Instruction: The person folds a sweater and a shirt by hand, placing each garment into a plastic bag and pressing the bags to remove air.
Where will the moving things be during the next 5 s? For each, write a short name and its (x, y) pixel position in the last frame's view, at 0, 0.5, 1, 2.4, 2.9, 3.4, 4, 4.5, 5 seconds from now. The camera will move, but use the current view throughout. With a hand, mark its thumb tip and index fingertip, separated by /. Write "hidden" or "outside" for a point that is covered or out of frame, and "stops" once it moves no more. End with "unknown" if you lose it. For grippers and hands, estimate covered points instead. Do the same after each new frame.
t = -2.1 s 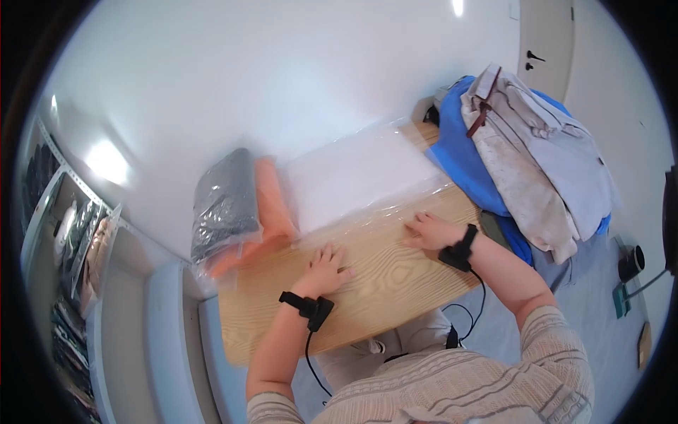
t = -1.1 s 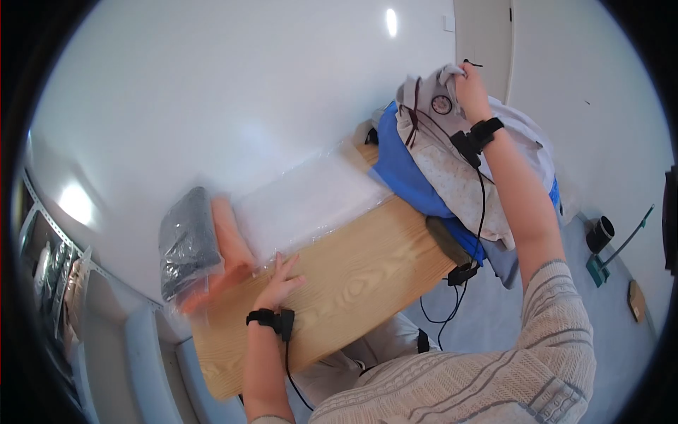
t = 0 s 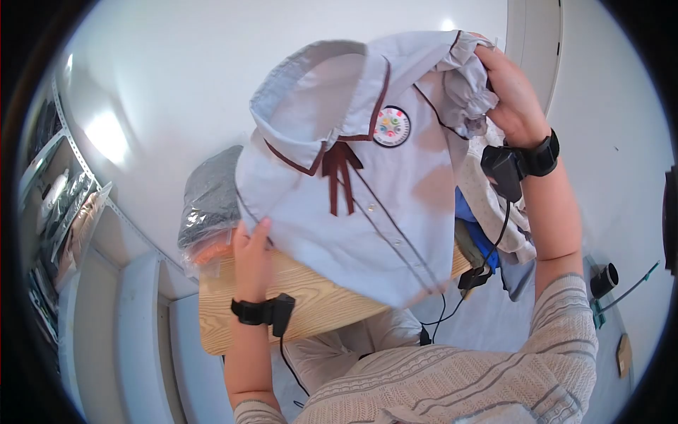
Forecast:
light lavender shirt with brown ribbon: (360, 185) (303, 218) (348, 214) (368, 261) (368, 258) (360, 264) (362, 263) (356, 247) (361, 260)
left hand: (267, 222)/(265, 207) (164, 226)/(158, 214) (361, 324)/(377, 303) (276, 294)/(277, 284) (281, 227)/(285, 221) (261, 240)/(261, 240) (285, 243)/(283, 234) (281, 222)/(276, 218) (301, 310)/(301, 292)
right hand: (467, 48)/(446, 38) (395, 98)/(385, 100) (384, 101)/(374, 97) (464, 261)/(465, 252) (444, 262)/(443, 246) (443, 262)/(441, 245) (361, 179)/(374, 175) (386, 152)/(390, 144) (399, 298)/(386, 278)

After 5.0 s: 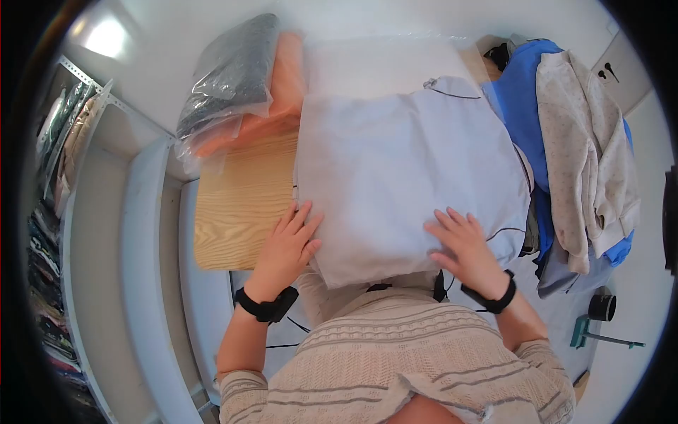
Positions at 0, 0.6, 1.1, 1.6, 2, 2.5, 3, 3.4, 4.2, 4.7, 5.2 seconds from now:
light lavender shirt with brown ribbon: (403, 182) (413, 190) (413, 199) (403, 201) (405, 177) (406, 181) (411, 185) (410, 195) (395, 195) (391, 191) (395, 189)
left hand: (311, 239)/(316, 213) (282, 273)/(306, 245) (272, 259)/(291, 240) (279, 251)/(292, 238) (271, 196)/(273, 207) (278, 189)/(275, 208) (265, 204)/(271, 205) (270, 221)/(272, 226) (284, 213)/(283, 188) (287, 225)/(295, 200) (296, 217)/(305, 184)
right hand: (437, 256)/(430, 226) (517, 249)/(504, 224) (507, 252)/(502, 231) (510, 245)/(495, 237) (506, 205)/(505, 199) (500, 192)/(501, 206) (508, 218)/(512, 214) (511, 224)/(514, 234) (446, 205)/(438, 189) (429, 190)/(430, 188) (430, 214)/(423, 189)

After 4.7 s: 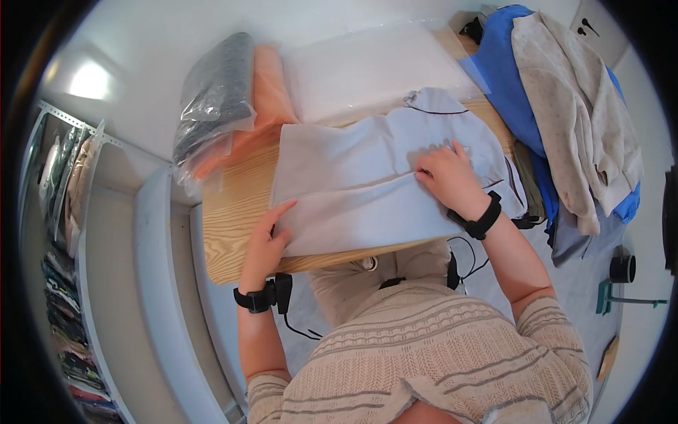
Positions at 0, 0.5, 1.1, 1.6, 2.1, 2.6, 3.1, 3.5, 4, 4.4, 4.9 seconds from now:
light lavender shirt with brown ribbon: (383, 182) (385, 179) (393, 186) (395, 177) (385, 155) (384, 156) (383, 167) (381, 168) (385, 171) (382, 175) (379, 177)
left hand: (288, 231)/(292, 205) (293, 221)/(296, 188) (302, 146)/(307, 131) (294, 150)/(302, 142) (294, 149)/(298, 132) (294, 143)/(294, 137) (296, 203)/(302, 195) (294, 208)/(301, 203) (324, 209)/(326, 178) (325, 232)/(314, 196) (318, 237)/(309, 200)
right hand: (421, 175)/(423, 172) (424, 198)/(413, 174) (443, 98)/(452, 101) (443, 99)/(441, 87) (454, 86)/(455, 75) (414, 85)/(410, 72) (483, 138)/(474, 128) (457, 127)/(442, 114) (434, 149)/(425, 134) (474, 121)/(456, 103) (471, 105)/(460, 92)

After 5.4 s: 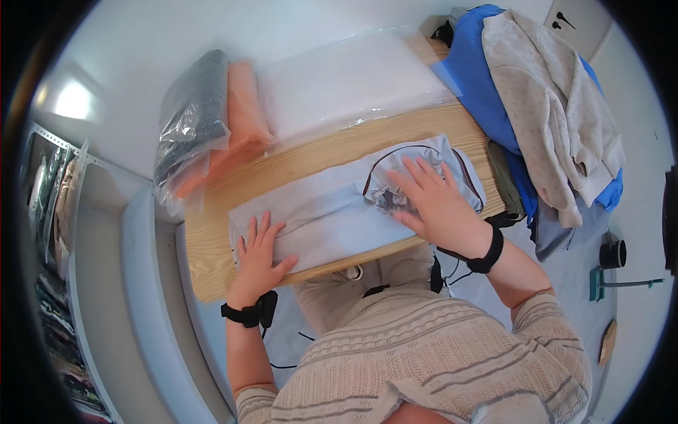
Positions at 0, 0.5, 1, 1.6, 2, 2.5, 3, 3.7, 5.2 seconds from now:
light lavender shirt with brown ribbon: (350, 207) (337, 218) (341, 218) (346, 221) (344, 225) (344, 234) (422, 184) (432, 181) (388, 220)
left hand: (293, 260)/(280, 226) (248, 252)/(218, 243) (245, 257)/(236, 247) (253, 260)/(254, 256) (294, 317)/(297, 312) (297, 313)/(287, 292) (406, 204)/(397, 186) (411, 223)/(422, 194) (347, 256)/(347, 225)
right hand: (393, 220)/(388, 177) (346, 247)/(347, 210) unknown

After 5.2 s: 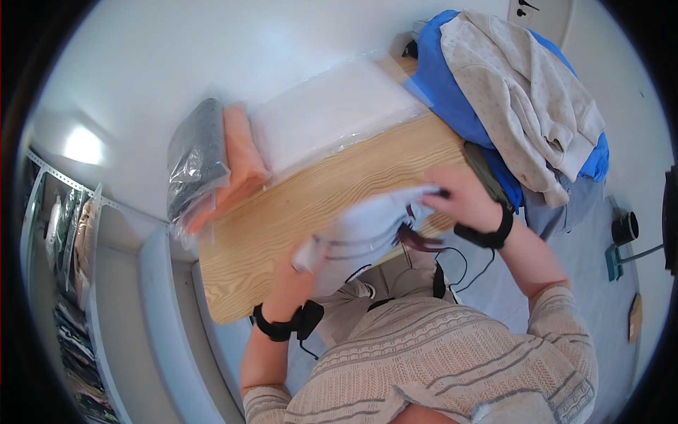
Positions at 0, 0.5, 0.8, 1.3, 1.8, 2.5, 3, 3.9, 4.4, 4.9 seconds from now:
light lavender shirt with brown ribbon: (366, 228) (353, 204) (355, 207) (349, 198) (348, 198) (357, 227) (356, 240) (352, 219) (457, 171) (455, 171)
left hand: (333, 263)/(330, 236) (326, 255)/(323, 229) (358, 257)/(363, 231) (329, 245)/(335, 214) (329, 243)/(334, 217) (356, 298)/(355, 259) (340, 284)/(350, 265) (298, 264)/(291, 233) (282, 170)/(282, 163) (304, 178)/(300, 171)
right hand: (424, 204)/(416, 189) (421, 190)/(421, 182) (411, 225)/(418, 226) (407, 214)/(411, 208) (401, 210)/(406, 173) (396, 262)/(369, 239) (403, 250)/(375, 238) (391, 236)/(382, 226) (465, 180)/(446, 178) (463, 182)/(442, 184)

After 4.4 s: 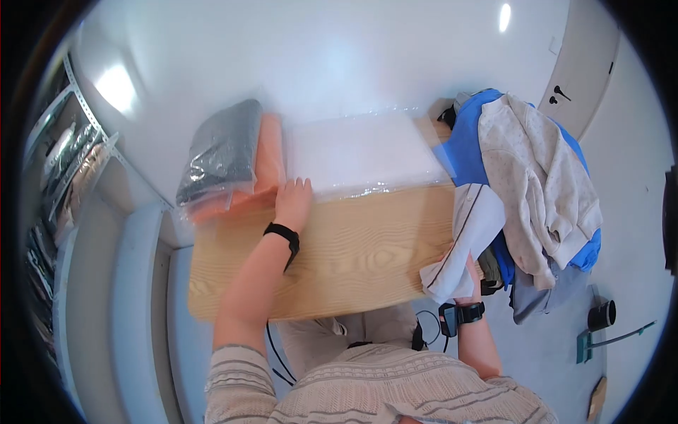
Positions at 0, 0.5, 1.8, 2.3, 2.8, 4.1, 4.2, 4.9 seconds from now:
light lavender shirt with brown ribbon: (464, 242) (463, 242) (506, 253) (503, 252) (447, 253) (411, 221) (401, 236) (395, 241)
clear plastic bag: (362, 154) (367, 158) (366, 226) (373, 224) (365, 227) (374, 229) (376, 230) (366, 226)
left hand: (305, 196)/(306, 189) (324, 210)/(321, 202) (341, 308)/(342, 281) (359, 289)/(361, 267) (342, 268)/(351, 244) (367, 282)/(372, 256) (369, 288)/(376, 262) (361, 293)/(367, 265)
right hand: (468, 252)/(452, 246) (467, 253)/(448, 250) (500, 271)/(484, 266) (492, 275)/(481, 266) (451, 290)/(454, 274) (418, 243)/(425, 241) (406, 247)/(419, 237) (416, 242)/(414, 238)

